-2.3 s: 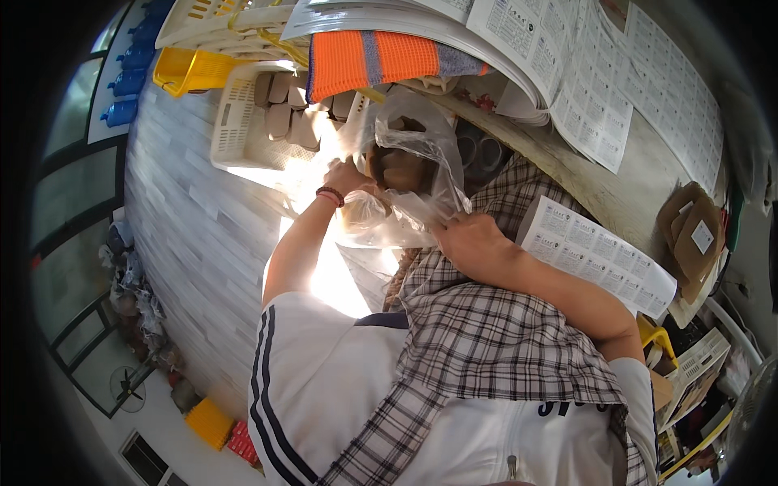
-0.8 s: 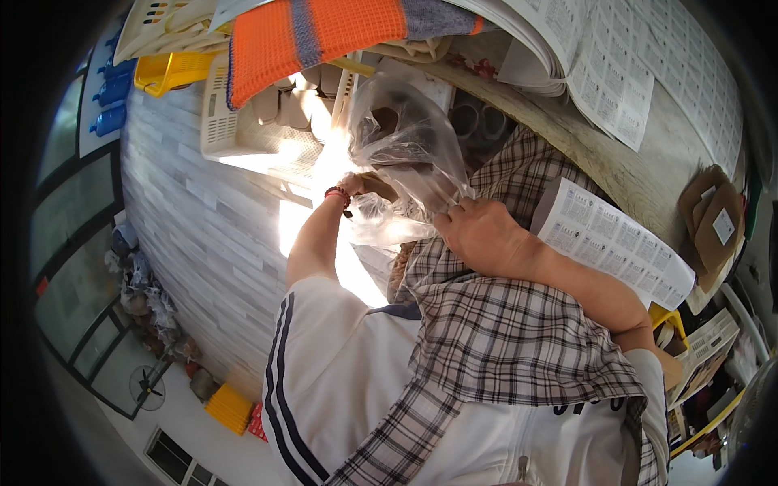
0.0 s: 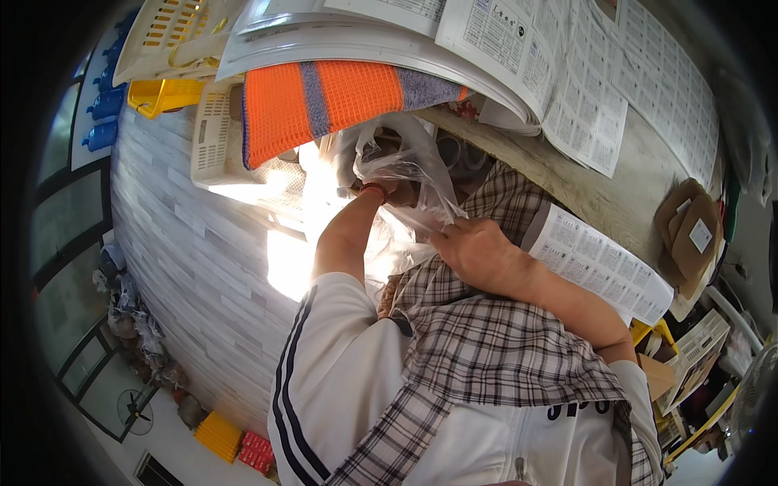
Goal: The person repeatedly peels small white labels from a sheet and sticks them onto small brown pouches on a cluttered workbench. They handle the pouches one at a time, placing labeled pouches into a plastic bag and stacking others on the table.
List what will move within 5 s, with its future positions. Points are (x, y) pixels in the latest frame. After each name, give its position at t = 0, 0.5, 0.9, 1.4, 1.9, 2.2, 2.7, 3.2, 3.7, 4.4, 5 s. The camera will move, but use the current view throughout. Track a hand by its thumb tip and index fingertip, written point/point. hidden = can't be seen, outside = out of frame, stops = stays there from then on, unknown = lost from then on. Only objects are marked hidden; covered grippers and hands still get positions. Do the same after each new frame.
clear plastic bag: (404, 185) (411, 190) (411, 172) (412, 178) (411, 179) (417, 179) (421, 233) (406, 192) (411, 185) (484, 252) (484, 252)
neat stack of brown pouches: hidden (387, 188) (648, 172) (629, 168) stops
loose bunch of brown pouches: hidden hidden hidden hidden hidden hidden hidden hidden (344, 229) (694, 77) (669, 59)
left hand: (399, 180)/(399, 170) (378, 180)/(384, 163) (636, 215)/(662, 209) (408, 190)/(411, 190) (412, 177)/(413, 166) (405, 178)/(403, 164) (395, 183)/(388, 166) (374, 173)/(362, 154) (321, 230)/(333, 194) (697, 90)/(687, 61) (667, 88)/(658, 66)
right hand: (452, 250)/(445, 240) (451, 243)/(451, 237) (448, 245)/(433, 228) (445, 246)/(443, 237) (442, 256)/(443, 249) (433, 258)/(437, 251) (433, 251)/(443, 245) (438, 238)/(436, 229) (442, 252)/(433, 238) (723, 168)/(719, 152) (673, 91)/(675, 87)

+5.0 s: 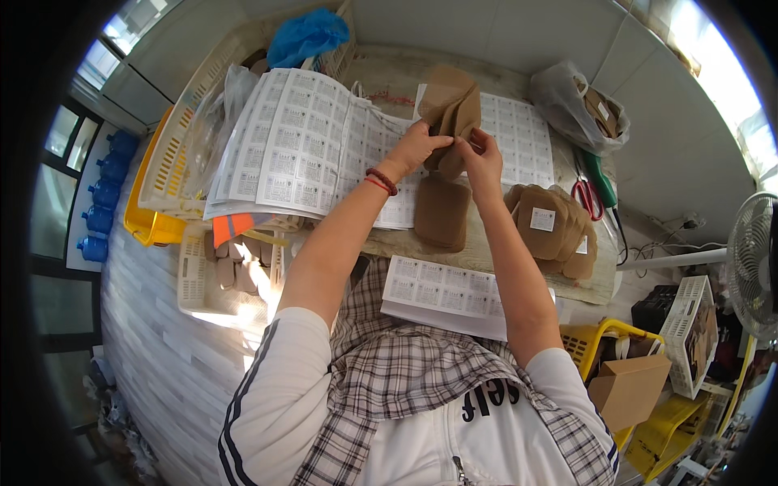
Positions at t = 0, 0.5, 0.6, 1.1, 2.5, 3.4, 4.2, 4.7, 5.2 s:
loose bunch of brown pouches: (450, 115) (488, 125) (486, 130) (436, 128) stops
small brown pouch: hidden hidden hidden (499, 142) hidden hidden (513, 151) stops
left hand: (451, 139)/(449, 126) (443, 149)/(470, 129) (440, 151)/(478, 141) (417, 159)/(435, 149) (407, 121)/(403, 120) (413, 121)/(400, 104) (408, 72)/(417, 85) (417, 153)/(434, 150) (410, 157)/(402, 136)
right hand: (458, 137)/(473, 131) (506, 139)/(503, 133) (506, 140)/(504, 134) (506, 158)/(501, 156) (498, 133)/(492, 129) (469, 189)/(464, 185) (530, 128)/(538, 125) (438, 184)/(451, 178) (453, 206)/(472, 178)

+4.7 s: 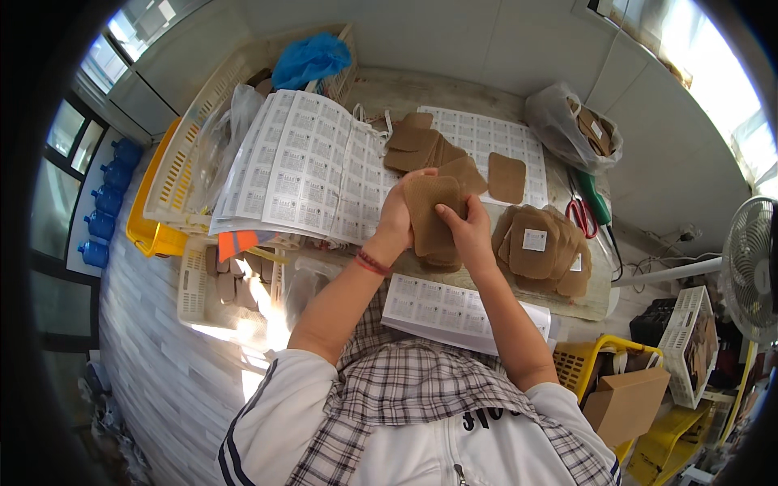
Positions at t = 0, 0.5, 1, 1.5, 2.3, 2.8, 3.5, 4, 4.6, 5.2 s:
loose bunch of brown pouches: (425, 148) (425, 148) (430, 152) (433, 157) (426, 157) (428, 158) (462, 151) (461, 180) (441, 218) (441, 226)
left hand: (417, 177)/(434, 174) (411, 180)/(404, 160) (401, 146)/(404, 143) (412, 160)/(417, 150) (424, 195)/(422, 186) (411, 140)/(397, 135) (414, 155)/(396, 130) (459, 200)/(442, 154) (440, 229)/(402, 199) (460, 313)/(471, 298)
right hand: (437, 207)/(450, 201) (452, 227)/(470, 200) (455, 187)/(477, 169) (479, 171)/(482, 171) (457, 234)/(468, 221) (465, 154)/(469, 164) (461, 150)/(476, 139) (462, 177)/(488, 148) (444, 206)/(478, 189) (485, 315)/(496, 299)

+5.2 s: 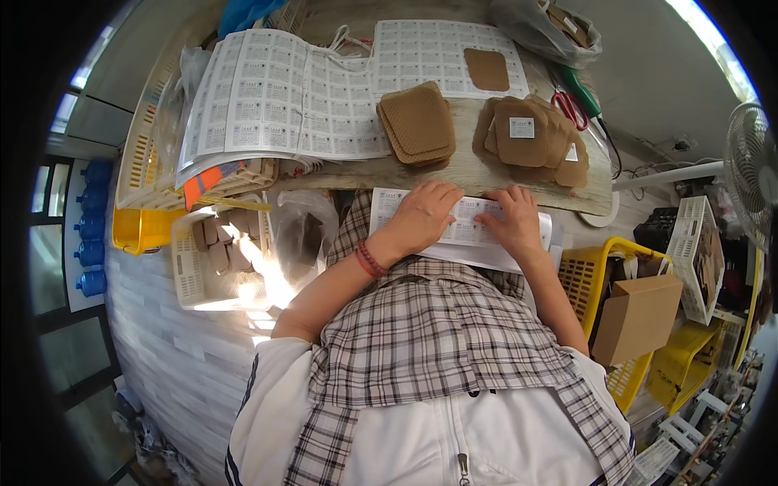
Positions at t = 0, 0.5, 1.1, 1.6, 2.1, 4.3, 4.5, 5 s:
folded strip of label sheet: (462, 226) (417, 233) (401, 229) (397, 226) (396, 193) (407, 193) stops
small white label: hidden hidden hidden (427, 209) (432, 111) (423, 119) (424, 119) (466, 101)
brown pouch: (419, 118) (419, 118) (419, 118) (419, 118) (419, 118) (419, 118) (419, 122) (461, 106)
left hand: (454, 215)/(463, 196) (387, 223)/(392, 207) (404, 204)/(405, 197) (401, 196)/(401, 198) (405, 166)/(402, 167) stops
right hand: (482, 215)/(491, 196) (470, 217)/(473, 205) (446, 205)/(447, 196) (439, 214)/(440, 215) (443, 99)/(445, 101) (432, 101)/(436, 84) (440, 97)/(441, 87) (495, 82)/(497, 79)

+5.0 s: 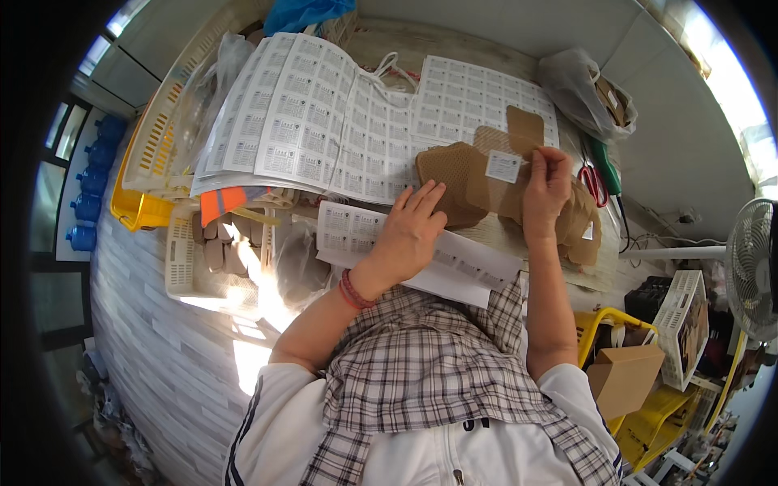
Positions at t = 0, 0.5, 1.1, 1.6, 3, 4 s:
folded strip of label sheet: (428, 253) (436, 276) (436, 271) (435, 257) (438, 257) (446, 255)
small white label: (503, 166) (545, 191) (545, 191) (545, 191) (545, 191) hidden
brown pouch: (498, 173) (543, 195) (543, 195) (543, 195) (543, 195) hidden
small white label: hidden hidden (450, 242) (471, 191) (454, 182) (526, 166)
brown pouch: (450, 181) (450, 181) (450, 181) (450, 181) (450, 181) (521, 172)
left hand: (436, 226)/(434, 227) (446, 238)/(445, 234) (425, 235)/(425, 233) (433, 228)/(431, 226) (438, 227)/(436, 224) (438, 221)/(437, 221)
right hand: (536, 155)/(539, 151) (460, 249)/(464, 233) (465, 246)/(466, 244) (483, 178)/(485, 180) (465, 175)/(468, 163) (547, 160)/(552, 155)

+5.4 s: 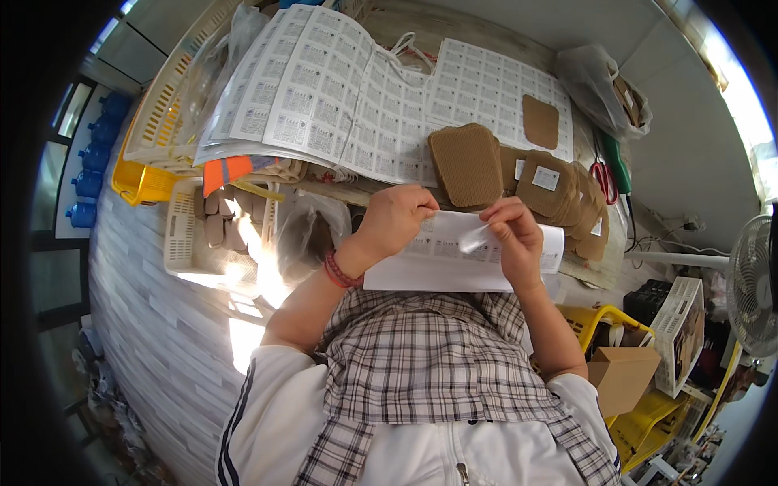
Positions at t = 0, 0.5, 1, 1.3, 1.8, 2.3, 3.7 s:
small white label: (475, 238) (471, 158) (469, 157) (468, 160) (467, 159) (482, 154) (551, 173)
brown pouch: (467, 164) (467, 164) (467, 164) (467, 164) (467, 164) (475, 161) (548, 179)
left hand: (428, 212)/(430, 210) (446, 209)/(445, 208) (444, 208)/(444, 209) (446, 208)/(446, 207) (446, 208)/(446, 205) (443, 207)/(442, 206) (433, 211)/(432, 211)
right hand: (488, 222)/(492, 221) (483, 148)/(485, 149) (480, 147)/(483, 146) (479, 149)/(482, 147) (482, 148)/(485, 135) (506, 142)/(510, 139) (467, 236)/(468, 234)

